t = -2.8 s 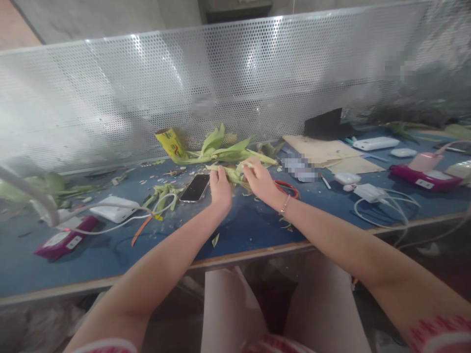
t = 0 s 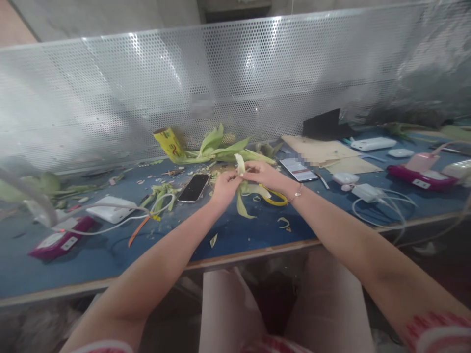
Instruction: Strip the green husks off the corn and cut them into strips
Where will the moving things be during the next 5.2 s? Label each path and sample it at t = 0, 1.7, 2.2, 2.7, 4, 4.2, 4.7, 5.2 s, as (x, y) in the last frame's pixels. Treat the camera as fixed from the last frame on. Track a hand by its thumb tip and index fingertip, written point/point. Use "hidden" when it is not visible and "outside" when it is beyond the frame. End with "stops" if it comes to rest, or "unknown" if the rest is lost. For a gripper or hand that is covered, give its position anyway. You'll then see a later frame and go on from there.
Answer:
right hand: (241, 174)/(239, 174) (250, 153)/(248, 159) (242, 168)/(244, 169) (250, 162)/(253, 165) (249, 159)/(250, 160) stops

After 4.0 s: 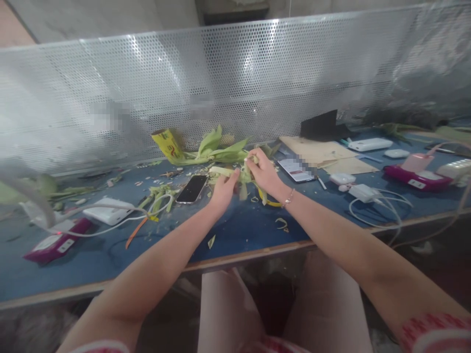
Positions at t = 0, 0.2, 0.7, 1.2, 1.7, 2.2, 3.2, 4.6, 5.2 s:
right hand: (246, 160)/(248, 161) (247, 159)/(249, 161) (243, 160)/(250, 163) (243, 158)/(250, 161) (246, 158)/(250, 160) (242, 163)/(245, 158) (251, 160)/(246, 168) (239, 168)/(243, 162) (243, 173)/(245, 175)

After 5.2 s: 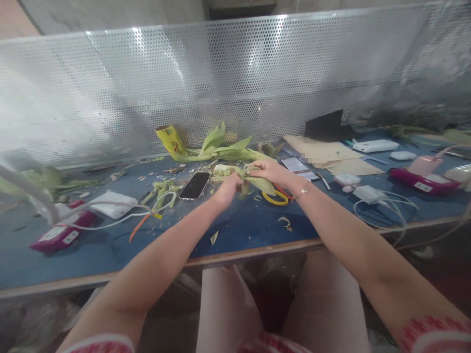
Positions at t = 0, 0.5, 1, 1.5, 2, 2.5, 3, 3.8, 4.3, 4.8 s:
left hand: (246, 182)/(248, 178) (248, 178)/(244, 177) (246, 180)/(243, 179) (247, 178)/(241, 177) (250, 177)/(244, 173) (249, 175)/(240, 175) (244, 166)/(242, 170) (245, 165)/(243, 172) (243, 165)/(237, 176) (247, 173)/(243, 170)
right hand: (246, 170)/(248, 173) (251, 164)/(254, 167) (255, 166)/(257, 166) (255, 163)/(258, 165) (250, 160)/(253, 163) (242, 179)/(247, 170) (241, 175)/(245, 169) (246, 158)/(254, 168) unknown

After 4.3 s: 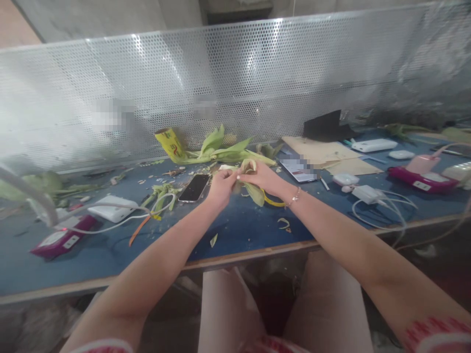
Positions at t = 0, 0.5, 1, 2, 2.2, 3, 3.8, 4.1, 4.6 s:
pale green corn husk strip: (244, 176) (244, 171) (243, 171) (244, 172) (244, 171) (242, 172) (240, 171) (240, 169) (238, 167)
left hand: (242, 167)/(237, 178) (246, 175)/(243, 172) (245, 175)/(242, 172) (247, 179)/(241, 172) (246, 176)/(242, 172) (242, 177)/(236, 175) (243, 179)/(244, 173) (237, 170)/(238, 170) (240, 170)/(237, 172)

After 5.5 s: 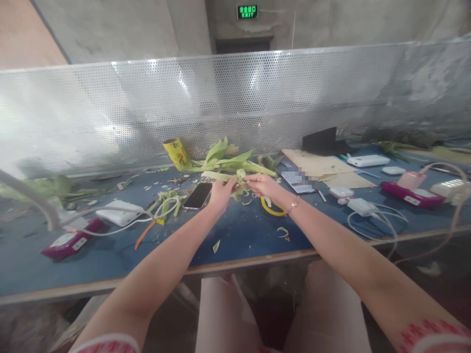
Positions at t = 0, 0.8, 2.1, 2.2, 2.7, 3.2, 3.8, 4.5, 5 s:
pale green corn husk strip: (240, 178) (241, 184) (241, 181) (242, 180) (243, 181) (246, 180) (252, 178) (245, 180) (247, 179)
left hand: (238, 175)/(236, 184) (239, 186)/(239, 183) (235, 177)/(235, 183) (237, 178)/(237, 183) (238, 178)/(236, 183) (239, 179)/(237, 185) (239, 179)/(246, 180) (252, 186)/(246, 188) (253, 187)/(248, 185)
right hand: (245, 183)/(239, 180) (246, 180)/(243, 177) (243, 187)/(241, 176) (246, 186)/(242, 176) (249, 183)/(245, 180) (250, 182)/(248, 177) (255, 181)/(250, 166) (252, 183)/(244, 172) (253, 182)/(244, 172)

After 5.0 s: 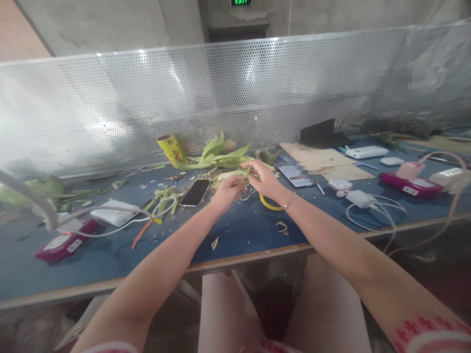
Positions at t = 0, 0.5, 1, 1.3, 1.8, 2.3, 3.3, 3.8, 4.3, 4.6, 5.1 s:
left hand: (250, 183)/(246, 180) (250, 185)/(246, 180) (250, 185)/(246, 179) (250, 186)/(246, 179) (241, 179)/(239, 178) (240, 185)/(238, 174) (247, 187)/(245, 185) (244, 185)/(243, 183) (244, 183)/(244, 178) (246, 186)/(245, 179) (250, 187)/(247, 178)
right hand: (250, 178)/(241, 168) (254, 176)/(243, 167) (255, 175)/(244, 165) (255, 176)/(244, 164) (256, 181)/(247, 168) (248, 181)/(242, 177) (253, 169)/(256, 164) (257, 162)/(257, 161) (250, 177)/(251, 173) (250, 180)/(248, 170) (250, 179)/(247, 170)

